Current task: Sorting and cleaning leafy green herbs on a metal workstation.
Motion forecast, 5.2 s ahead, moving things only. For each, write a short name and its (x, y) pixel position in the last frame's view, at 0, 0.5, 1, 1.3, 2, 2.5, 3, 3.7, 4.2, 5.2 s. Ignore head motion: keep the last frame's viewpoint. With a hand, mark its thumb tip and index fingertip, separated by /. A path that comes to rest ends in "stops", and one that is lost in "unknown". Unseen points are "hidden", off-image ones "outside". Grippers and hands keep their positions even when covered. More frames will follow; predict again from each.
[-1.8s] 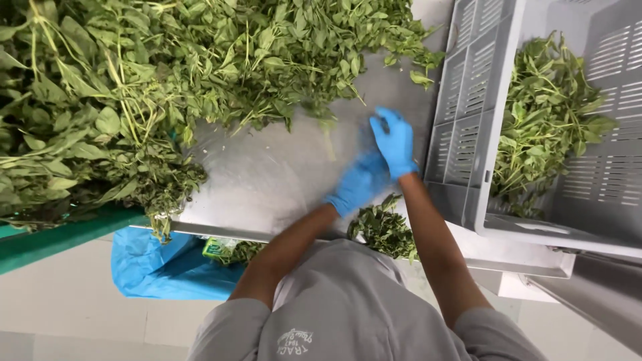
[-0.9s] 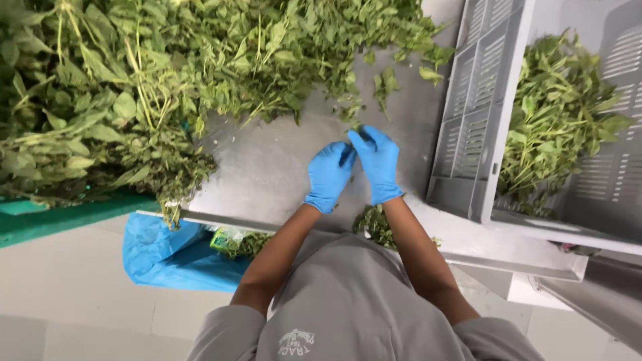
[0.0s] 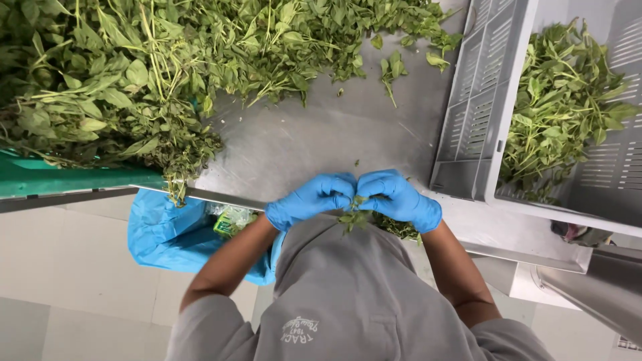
small leafy herb sprig: (353, 214) (402, 124) (611, 107) hidden hidden hidden hidden hidden hidden hidden
broad-leaved herb sprig: (392, 72) (392, 72) (392, 72) (392, 72) (378, 117) (385, 132) (373, 136) (376, 176) hidden hidden
short herb sprig: (437, 58) (437, 58) (437, 58) (437, 58) (437, 58) (437, 58) (437, 58) (437, 58) (437, 58) (373, 126)
left hand: (350, 211)/(351, 209) (381, 210)/(385, 191) (336, 111)/(327, 102) (354, 122)/(355, 120) (366, 129)/(363, 105) (377, 140)/(378, 119) (361, 149)/(358, 124) (361, 176)/(364, 173) (381, 197)/(382, 171) (369, 128)/(365, 105)
right hand: (359, 209)/(361, 198) (416, 139)/(414, 126) (561, 135)/outside (441, 103)/(448, 89) (386, 141)/(387, 133) (382, 156)/(385, 147) (367, 159)/(369, 142) (371, 177)/(374, 176) (583, 125)/outside (381, 141)/(387, 134)

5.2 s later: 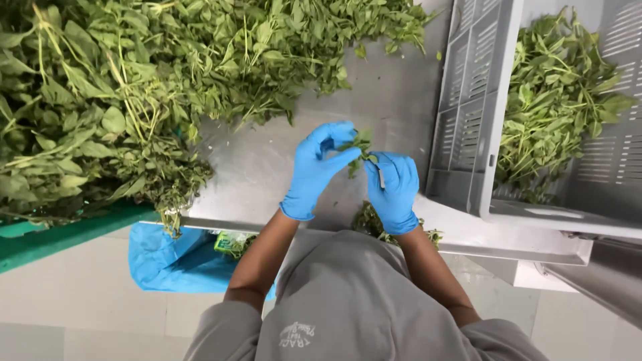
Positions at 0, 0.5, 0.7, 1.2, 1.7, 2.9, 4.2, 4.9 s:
short herb sprig: (358, 150) (360, 170) (360, 185) (409, 188) (353, 156) hidden hidden hidden
large leafy herb stem: hidden hidden hidden hidden hidden (335, 114) (353, 168) (387, 147)
left hand: (355, 152)/(348, 130) (348, 175)/(347, 164) (348, 186)/(352, 174) (340, 214)/(341, 215) (532, 182)/(580, 142) (324, 165)/(322, 156) (346, 177)/(339, 163) (380, 222)/(375, 197)
right hand: (369, 162)/(374, 158) (368, 176)/(373, 166) (367, 182)/(368, 174) (416, 190)/(413, 184) (368, 186)/(369, 170) (339, 140)/(342, 137) (354, 177)/(356, 167) (421, 141)/(388, 129)

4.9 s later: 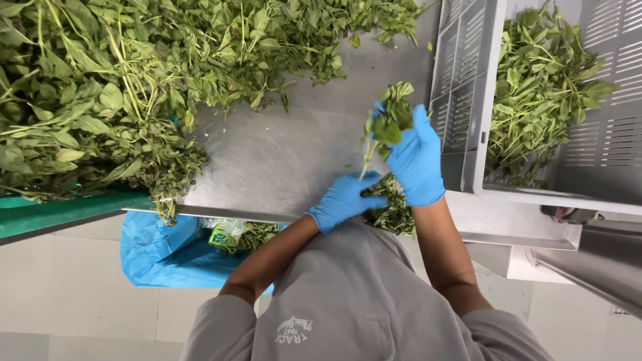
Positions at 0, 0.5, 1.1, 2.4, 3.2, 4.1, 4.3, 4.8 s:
large leafy herb stem: (389, 118) (368, 113) (371, 127) (571, 78) hidden hidden hidden hidden
bushy herb sprig: hidden hidden hidden hidden (302, 38) (360, 123) (381, 125) (387, 137)
left hand: (382, 200)/(376, 176) (362, 142)/(363, 131) (360, 152)/(362, 146) (273, 148)/(268, 141) (308, 58)/(312, 53) (354, 162)/(333, 134) (355, 163)/(358, 159) (362, 152)/(365, 132)
right hand: (423, 110)/(391, 102) (379, 128)/(377, 110) (373, 137)/(377, 129) (553, 116)/(606, 104) (392, 153)/(405, 128) (365, 151)/(362, 147) (379, 156)/(373, 159) (392, 164)/(387, 161)

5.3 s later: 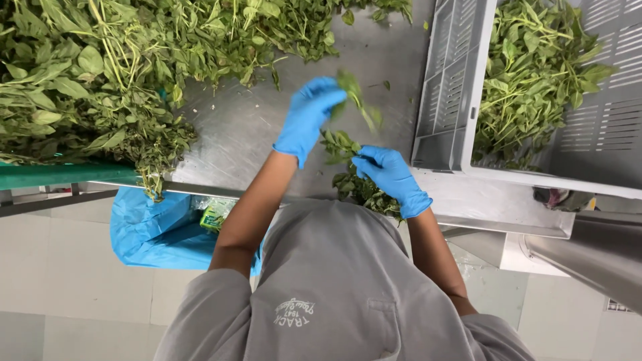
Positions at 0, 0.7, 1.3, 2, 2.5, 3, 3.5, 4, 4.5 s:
bushy herb sprig: (341, 146) (367, 143) (375, 140) (372, 146) (393, 122) (521, 100) hidden hidden hidden
thin herb sprig: (356, 97) (320, 110) (320, 110) (320, 110) (320, 110) (320, 110) (329, 113) (350, 149) (364, 165)
left hand: (343, 99)/(342, 89) (357, 143)/(361, 130) (363, 143)/(359, 128) (358, 142)/(356, 136) (342, 142)/(349, 142) (342, 155)/(338, 146) (321, 120)/(316, 113) (340, 148)/(350, 138) (347, 158)/(358, 149)
right hand: (355, 163)/(353, 158) (362, 150)/(362, 139) (371, 149)/(371, 138) (366, 148)/(367, 137) (407, 124)/(398, 126) (515, 113)/(521, 112) (405, 129)/(425, 104) (361, 153)/(366, 148) (375, 181)/(385, 183)

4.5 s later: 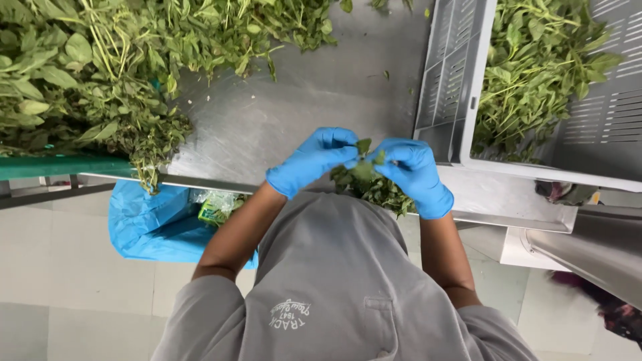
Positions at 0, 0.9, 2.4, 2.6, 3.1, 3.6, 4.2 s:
bunch of green herbs: hidden hidden (284, 89) (264, 91) (239, 88) stops
herb sprig with pale stem: hidden hidden (328, 119) (335, 119) (340, 109) (368, 108) hidden
left hand: (347, 153)/(358, 144) (292, 47)/(283, 32) (258, 108)/(254, 104) (246, 110)/(249, 111) (220, 98)/(191, 97) (331, 110)/(325, 84) (336, 117)/(337, 107)
right hand: (375, 177)/(385, 178) (459, 105)/(474, 96) (339, 111)/(339, 96) (384, 96)/(394, 80) (340, 107)/(344, 102) (380, 118)/(381, 107) (352, 128)/(372, 96)

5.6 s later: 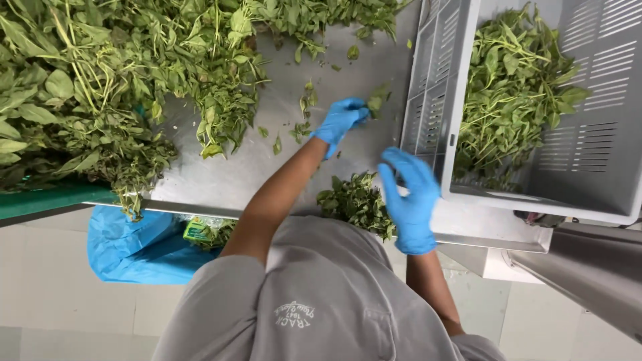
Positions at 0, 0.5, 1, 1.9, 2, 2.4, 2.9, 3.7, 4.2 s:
bunch of green herbs: (223, 117) (223, 117) (223, 117) (257, 101) (294, 107) (348, 106) (318, 114) (305, 112) (336, 110)
left hand: (366, 111)/(366, 105) (330, 196)/(327, 189) (304, 141)/(289, 122) (259, 118)/(256, 117) (286, 129)/(282, 128) (291, 121)/(281, 111) (306, 110)/(302, 100) (287, 104)/(280, 93) (310, 114)/(299, 88)
right hand: (382, 168)/(387, 155) (322, 92)/(337, 69) (342, 157)/(340, 142) (302, 143)/(303, 133) (304, 125)/(308, 114) (347, 120)/(348, 116) (339, 130)/(343, 120) (365, 116)/(372, 92) (340, 113)/(341, 108)

